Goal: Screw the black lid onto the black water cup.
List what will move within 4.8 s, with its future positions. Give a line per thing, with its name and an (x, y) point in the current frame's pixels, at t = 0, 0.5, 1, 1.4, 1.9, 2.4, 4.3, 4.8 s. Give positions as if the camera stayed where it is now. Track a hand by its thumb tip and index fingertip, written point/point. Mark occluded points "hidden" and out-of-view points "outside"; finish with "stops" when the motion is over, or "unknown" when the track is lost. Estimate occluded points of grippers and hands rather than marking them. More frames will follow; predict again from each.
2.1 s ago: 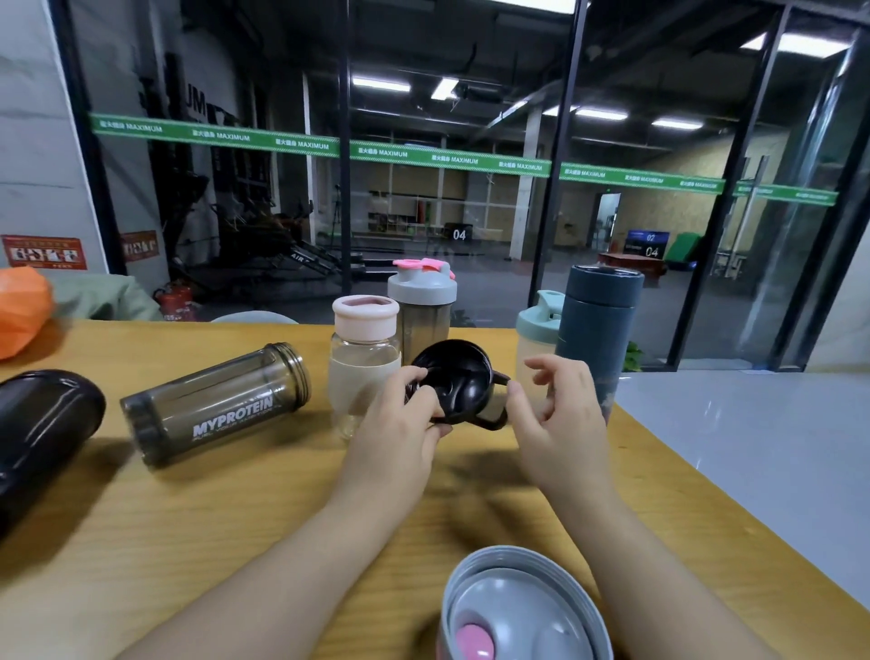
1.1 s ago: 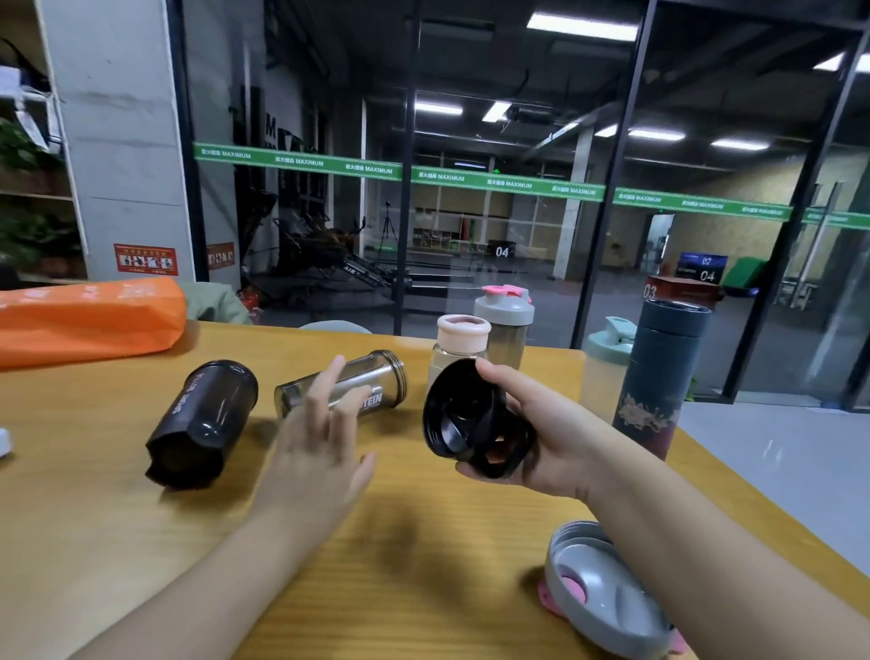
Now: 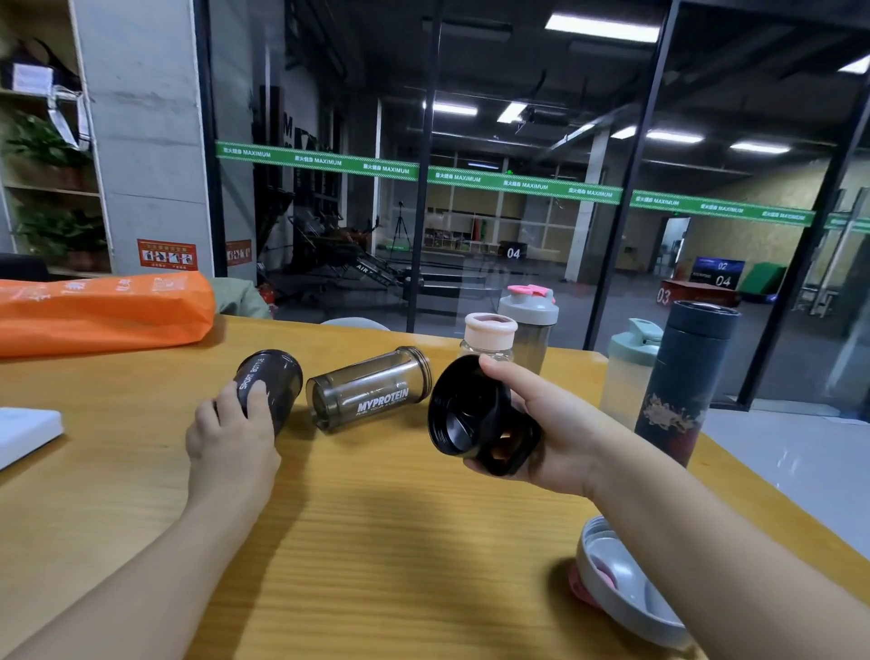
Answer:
black lid with carry loop: (477, 412) (525, 385) (594, 397) (592, 412) (592, 419) (582, 424) (587, 417) (590, 426)
black SPORT BOTTLE cup: (264, 391) (388, 310) (474, 383) (489, 409) (488, 430) (490, 429) (497, 428) (507, 428)
left hand: (253, 477)/(245, 408) (391, 375)/(344, 316) (432, 396)/(425, 365) (446, 393)/(452, 386) (405, 411)/(413, 401) (484, 407)/(471, 412) (477, 400)/(481, 419) (489, 442)/(471, 392)
right hand: (476, 367)/(456, 383) (525, 355)/(511, 374) (591, 375)/(572, 377) (578, 417)/(569, 388) (567, 435)/(560, 397) (564, 448)/(566, 387) (573, 426)/(564, 393) (570, 419)/(558, 408)

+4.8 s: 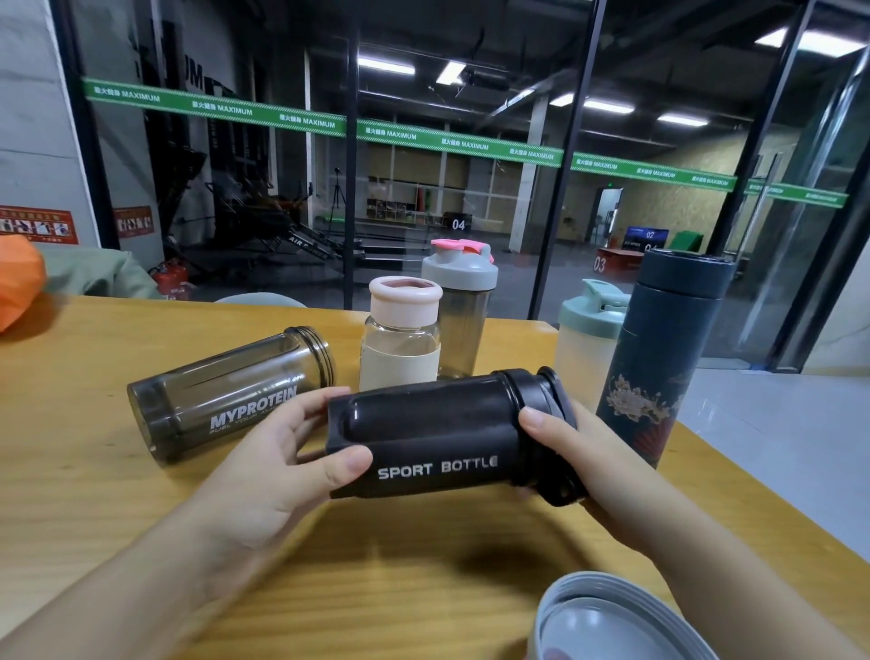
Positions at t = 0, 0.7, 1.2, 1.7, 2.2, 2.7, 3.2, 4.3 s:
black lid with carry loop: (541, 429) (539, 418) (545, 417) (537, 421) (536, 409) (537, 408) (542, 409) (602, 305)
left hand: (377, 490)/(369, 392) (347, 402)/(384, 429) (392, 512)/(392, 431) (401, 486)/(357, 372) (342, 407)/(392, 448) (364, 429)/(387, 441) (386, 458)/(383, 399) (444, 504)/(410, 394)
right hand: (513, 425)/(497, 401) (518, 440)/(505, 382) (529, 415)/(508, 390) (518, 417)/(507, 390) (514, 450)/(516, 359) (519, 440)/(511, 370) (529, 418)/(507, 390) (527, 414)/(517, 369)

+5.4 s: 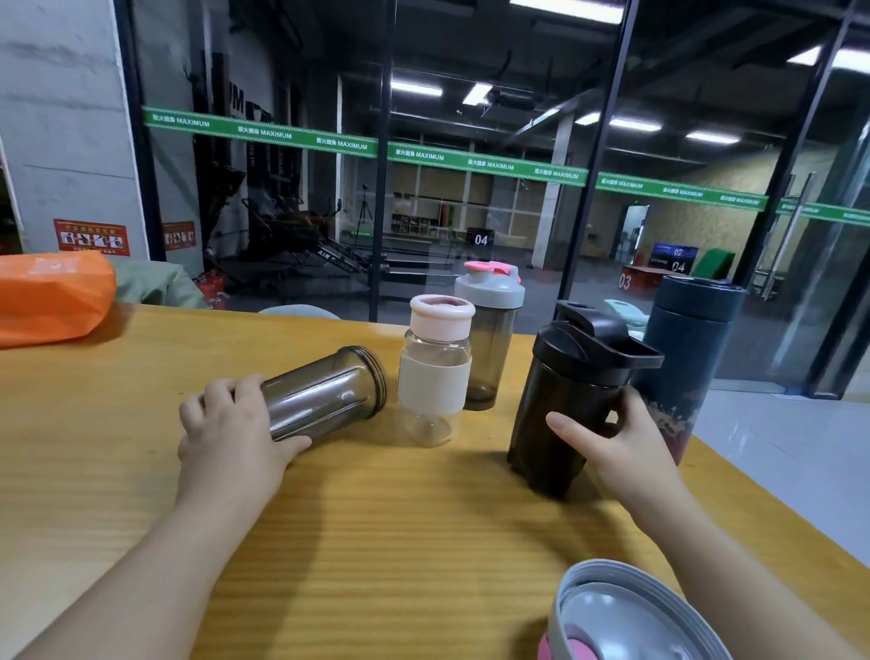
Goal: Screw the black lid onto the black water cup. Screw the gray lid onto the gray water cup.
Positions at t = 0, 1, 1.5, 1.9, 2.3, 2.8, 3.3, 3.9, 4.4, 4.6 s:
gray lid with pink flip cap: (632, 621) (632, 621) (638, 643) (615, 584) (543, 462) (481, 459) (485, 464) (515, 422) (526, 398) (523, 387)
translucent gray MYPROTEIN cup: (306, 401) (318, 329) (389, 375) (406, 394) (386, 373) (400, 353) (405, 375) (392, 402) (383, 423) (384, 438)
left hand: (308, 435)/(253, 376) (323, 368)/(268, 348) (377, 422)/(341, 377) (392, 442)/(359, 392) (380, 423)/(343, 375) (388, 428)/(344, 344) (377, 441)/(361, 324) (360, 466)/(368, 353) (353, 479)/(373, 371) (352, 462)/(377, 398)
right hand: (548, 413)/(585, 376) (589, 466)/(605, 460) (583, 555)/(585, 578) (590, 534)/(605, 568) (548, 443)/(511, 455) (499, 414)/(451, 441) (505, 416)/(490, 434) (512, 398)/(518, 399) (502, 407)/(535, 363) (498, 414)/(537, 334)

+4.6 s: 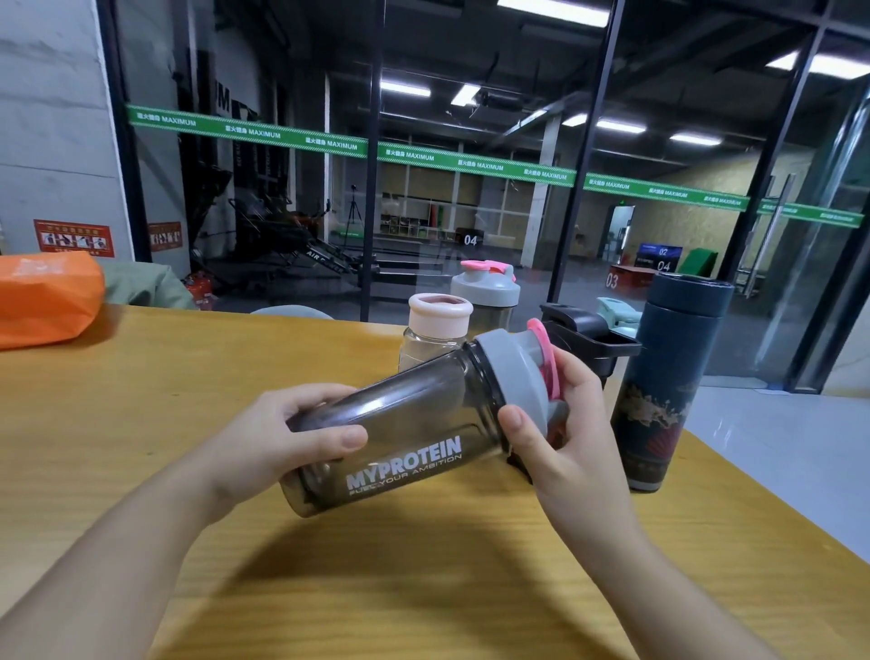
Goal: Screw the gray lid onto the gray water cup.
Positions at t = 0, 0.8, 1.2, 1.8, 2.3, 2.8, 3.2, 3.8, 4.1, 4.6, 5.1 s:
gray lid with pink flip cap: (522, 382) (538, 300) (430, 332) (390, 368) (389, 379) (401, 367) (380, 379) (298, 370) (294, 362) (308, 361) (314, 357)
translucent gray MYPROTEIN cup: (394, 431) (476, 435) (478, 451) (458, 450) (457, 452) (466, 439) (459, 444) (408, 407) (406, 401) (421, 412) (423, 415)
left hand: (362, 456)/(381, 395) (470, 480)/(476, 421) (383, 422)/(360, 332) (421, 399)/(421, 374) (413, 405)/(423, 374) (432, 405)/(422, 366) (417, 396)/(413, 387) (308, 345)/(336, 357) (313, 339)/(340, 359) (319, 352)/(340, 355) (329, 362)/(345, 342)
right hand: (502, 407)/(537, 330) (494, 429)/(514, 341) (437, 489)/(471, 363) (423, 511)/(468, 386) (428, 521)/(462, 394) (434, 504)/(473, 379) (439, 497)/(466, 387) (466, 455)/(489, 375) (473, 458)/(493, 371) (502, 443)/(496, 401) (512, 403)/(462, 450)

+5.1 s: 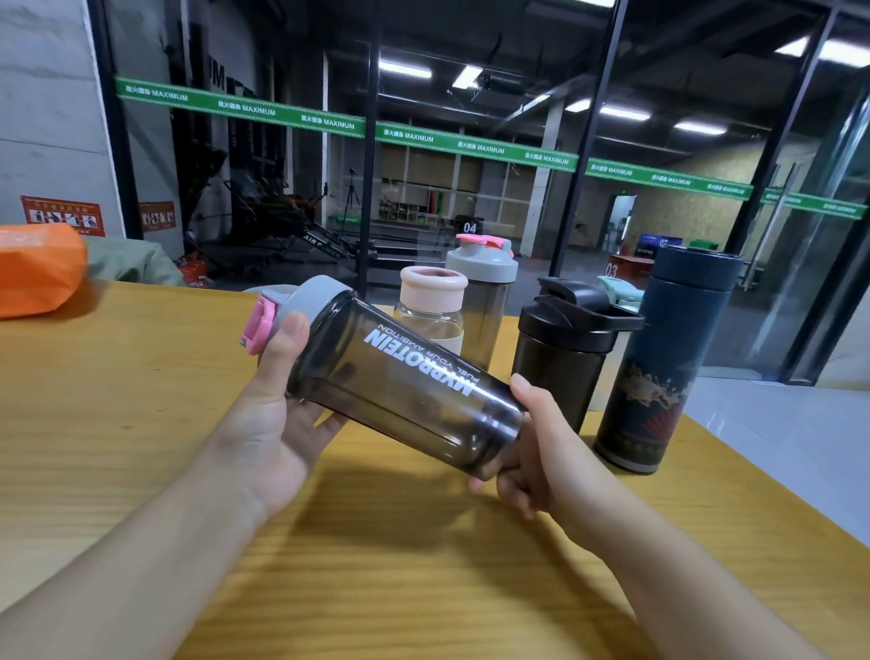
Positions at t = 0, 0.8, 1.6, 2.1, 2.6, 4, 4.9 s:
gray lid with pink flip cap: (294, 323) (272, 323) (284, 315) (263, 319) (275, 330) (280, 306) (290, 333)
translucent gray MYPROTEIN cup: (412, 388) (389, 376) (394, 388) (377, 381) (392, 385) (393, 384) (403, 397)
left hand: (306, 323)/(330, 310) (283, 299)/(295, 314) (293, 301)/(312, 310) (269, 302)/(301, 312) (283, 303)/(301, 318) (291, 298)/(318, 299) (301, 310)/(316, 330)
right hand: (507, 378)/(453, 427) (441, 466)/(475, 357) (488, 383)/(441, 442) (472, 396)/(486, 348) (434, 476)/(475, 361) (496, 382)/(421, 455) (481, 430)/(476, 400)

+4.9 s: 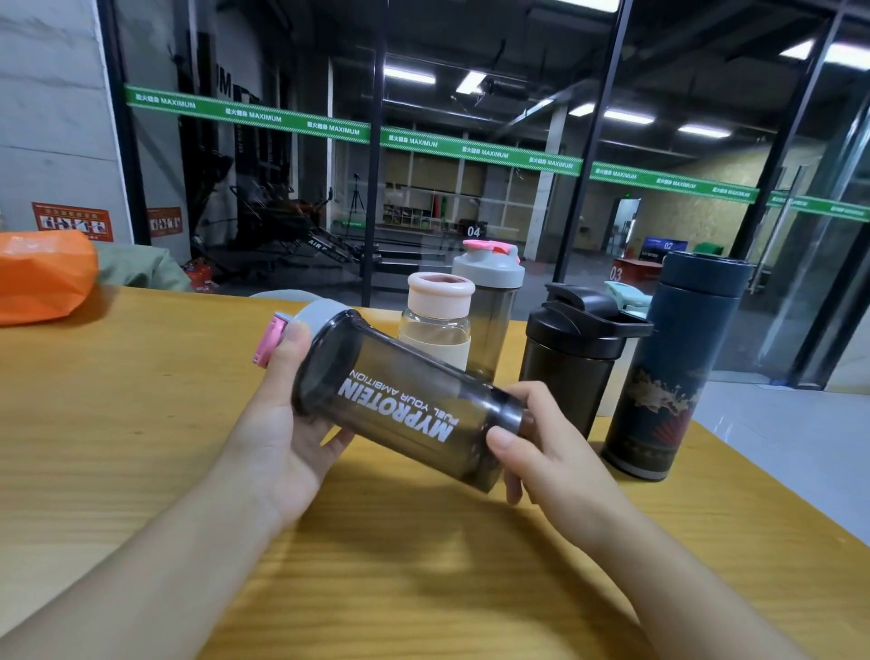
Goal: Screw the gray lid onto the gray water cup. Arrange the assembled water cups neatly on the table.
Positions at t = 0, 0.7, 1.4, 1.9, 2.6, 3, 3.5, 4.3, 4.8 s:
gray lid with pink flip cap: (300, 340) (291, 324) (296, 332) (315, 323) (320, 313) (338, 293) (378, 300) (657, 333) (847, 355)
translucent gray MYPROTEIN cup: (412, 404) (407, 389) (410, 397) (423, 394) (430, 389) (444, 370) (421, 419) (573, 436) (753, 460)
left hand: (311, 318)/(327, 337) (293, 307)/(325, 323) (305, 317)/(336, 326) (326, 316)/(349, 319) (337, 336)/(360, 305) (370, 358)/(377, 300) (448, 416)/(386, 327) (442, 444)/(432, 353) (408, 431)/(416, 393)
right hand: (490, 437)/(485, 407) (458, 479)/(477, 382) (491, 426)/(460, 417) (460, 454)/(480, 383) (487, 425)/(468, 409) (506, 378)/(461, 394) (452, 443)/(479, 381) (526, 481)/(588, 413) (701, 490)/(768, 434)

